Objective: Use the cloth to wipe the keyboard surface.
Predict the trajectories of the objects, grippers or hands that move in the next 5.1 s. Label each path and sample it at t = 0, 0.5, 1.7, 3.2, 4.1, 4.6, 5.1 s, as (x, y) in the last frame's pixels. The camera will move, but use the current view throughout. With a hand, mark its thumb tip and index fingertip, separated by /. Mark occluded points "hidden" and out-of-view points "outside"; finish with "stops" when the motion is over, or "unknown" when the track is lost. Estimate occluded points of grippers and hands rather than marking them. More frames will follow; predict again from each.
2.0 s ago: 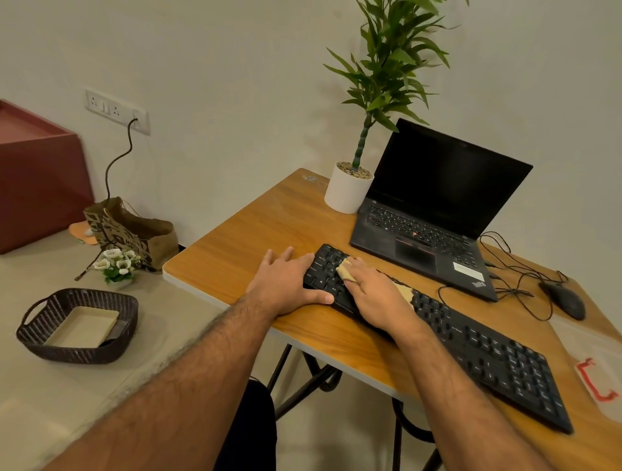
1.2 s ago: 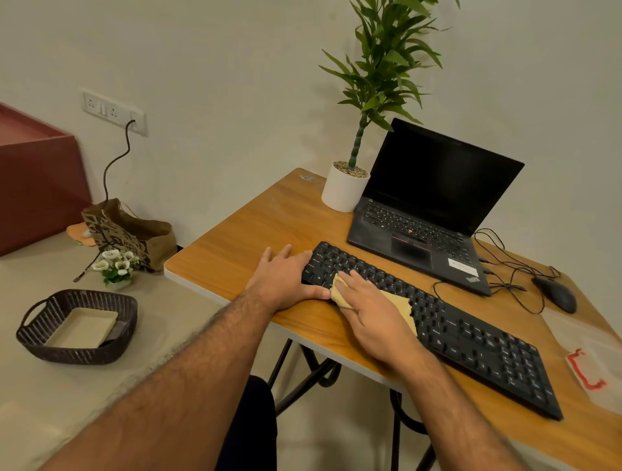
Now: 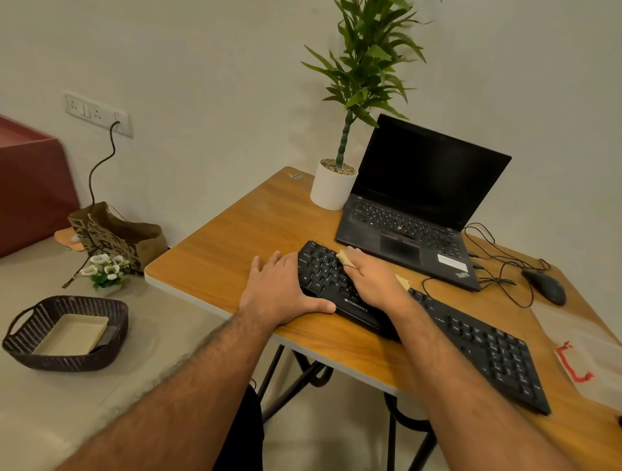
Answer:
yellow cleaning cloth: (350, 261) (355, 270) (378, 306) (368, 267) (363, 276) (373, 278) (360, 281)
left hand: (337, 305)/(299, 250) (338, 304)/(301, 250) (337, 304)/(300, 252) (359, 314)/(303, 244) stops
right hand: (347, 264)/(345, 249) (354, 276)/(352, 254) (348, 308)/(338, 280) (363, 273)/(356, 260) (365, 281)/(351, 270) (375, 283)/(361, 274) (368, 290)/(351, 273)

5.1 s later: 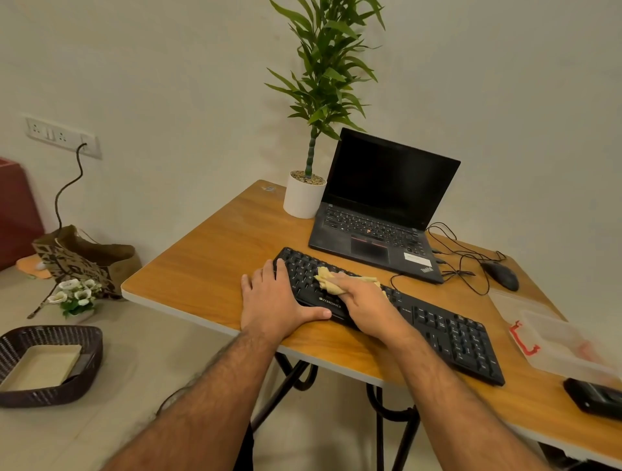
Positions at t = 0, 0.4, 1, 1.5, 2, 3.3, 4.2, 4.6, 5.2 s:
yellow cleaning cloth: (332, 282) (337, 280) (334, 285) (321, 296) (340, 299) (401, 298) (346, 283) (361, 273) (357, 276)
left hand: (333, 310)/(279, 255) (332, 310)/(279, 255) (332, 310)/(278, 256) (332, 311)/(278, 256) (332, 310)/(278, 256) (334, 309)/(284, 253) (345, 312)/(293, 255) stops
right hand: (340, 289)/(323, 274) (345, 287)/(330, 273) (340, 287)/(328, 287) (324, 300)/(318, 300) (338, 297)/(331, 296) (392, 280)/(385, 271) (361, 288)/(342, 270) (374, 278)/(355, 272) (369, 277)/(352, 274)

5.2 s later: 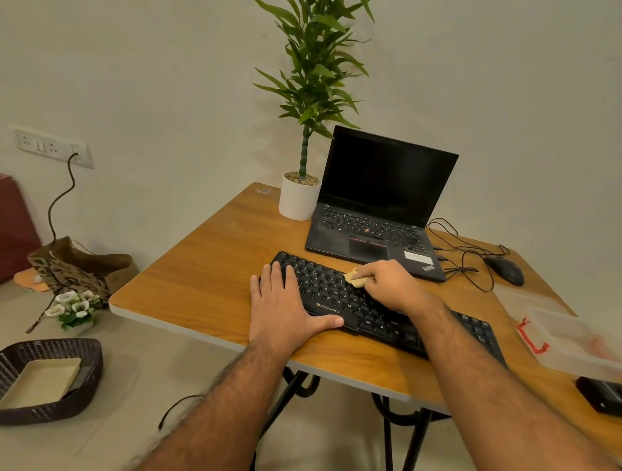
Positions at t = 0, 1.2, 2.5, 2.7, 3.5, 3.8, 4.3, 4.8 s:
yellow cleaning cloth: (356, 279) (360, 290) (362, 325) (362, 335) (364, 280) (375, 284) (382, 286) (369, 287)
left hand: (344, 316)/(286, 261) (344, 316)/(286, 262) (343, 318)/(285, 263) (344, 317)/(286, 262) (370, 328)/(323, 267) stops
right hand: (368, 279)/(350, 276) (377, 302)/(356, 279) (372, 343)/(352, 309) (377, 350)/(353, 317) (373, 291)/(361, 275) (391, 294)/(374, 278) (398, 300)/(381, 291) (385, 300)/(367, 281)

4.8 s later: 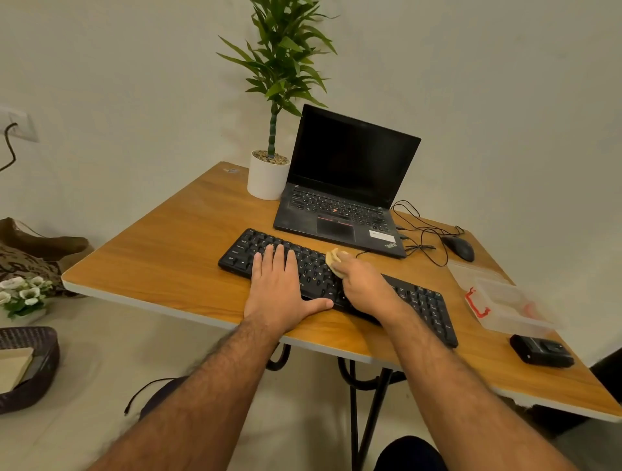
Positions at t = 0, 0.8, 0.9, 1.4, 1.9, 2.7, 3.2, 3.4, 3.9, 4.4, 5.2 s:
yellow cleaning cloth: (334, 261) (327, 268) (329, 272) (332, 278) (331, 286) (349, 308) (370, 277) (372, 264) (348, 269) (355, 283) (362, 313)
left hand: (333, 299)/(288, 245) (332, 298)/(286, 245) (332, 298)/(287, 245) (332, 298)/(287, 245) (331, 298)/(287, 244) (330, 299)/(288, 244) (346, 301)/(304, 242) (357, 304)/(315, 246) (355, 303)/(316, 248) (355, 304)/(314, 250) (350, 301)/(314, 249)
right hand: (349, 273)/(332, 256) (343, 281)/(324, 262) (349, 284)/(328, 266) (350, 289)/(329, 270) (347, 304)/(323, 283) (370, 322)/(340, 304) (388, 284)/(369, 266) (379, 261)/(370, 245) (358, 284)/(347, 264) (371, 295)/(358, 272) (381, 327)/(356, 301)

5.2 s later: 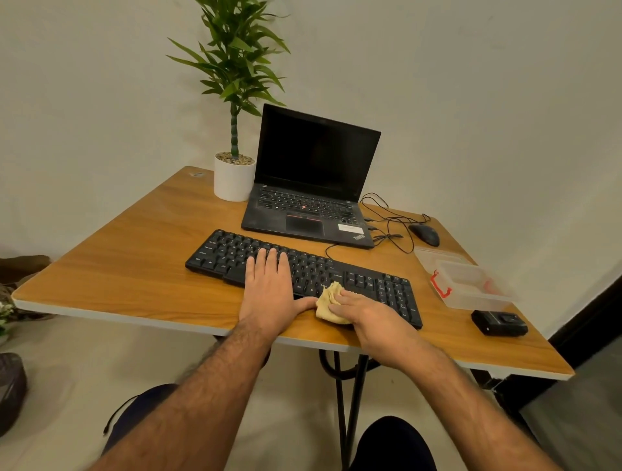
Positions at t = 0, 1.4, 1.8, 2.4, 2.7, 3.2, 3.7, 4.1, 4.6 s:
yellow cleaning cloth: (330, 304) (333, 296) (379, 258) (365, 269) (370, 270) (348, 265) (339, 267) (341, 267) (354, 273)
left hand: (319, 294)/(281, 246) (321, 294)/(282, 248) (353, 303)/(315, 248) (351, 302)/(312, 251) stops
right hand: (348, 315)/(323, 292) (352, 311)/(330, 287) (398, 259)/(383, 247) (385, 275)/(363, 263) (377, 288)/(368, 278) (354, 280)/(349, 260) (343, 283)/(338, 261) (347, 272)/(341, 261) (361, 276)/(359, 263)

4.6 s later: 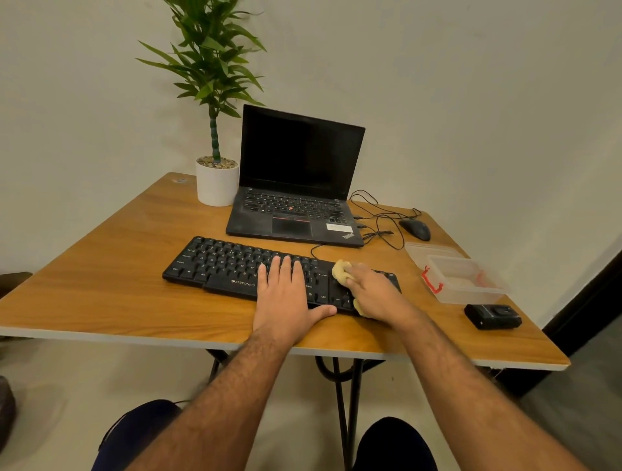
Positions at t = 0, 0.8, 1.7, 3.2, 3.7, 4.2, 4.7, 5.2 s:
yellow cleaning cloth: (342, 274) (337, 291) (341, 283) (338, 302) (382, 249) (367, 263) (366, 263) (368, 271)
left hand: (337, 302)/(296, 255) (335, 303)/(294, 255) (334, 303)/(294, 255) (326, 297)/(302, 254) (361, 300)/(328, 256) (356, 299)/(324, 259) (356, 298)/(323, 258) (355, 297)/(319, 257)
right hand: (350, 276)/(347, 263) (346, 306)/(325, 288) (347, 296)/(336, 280) (361, 308)/(331, 299) (391, 247)/(384, 237) (380, 268)/(364, 257) (380, 269)/(365, 255) (384, 281)/(366, 264)

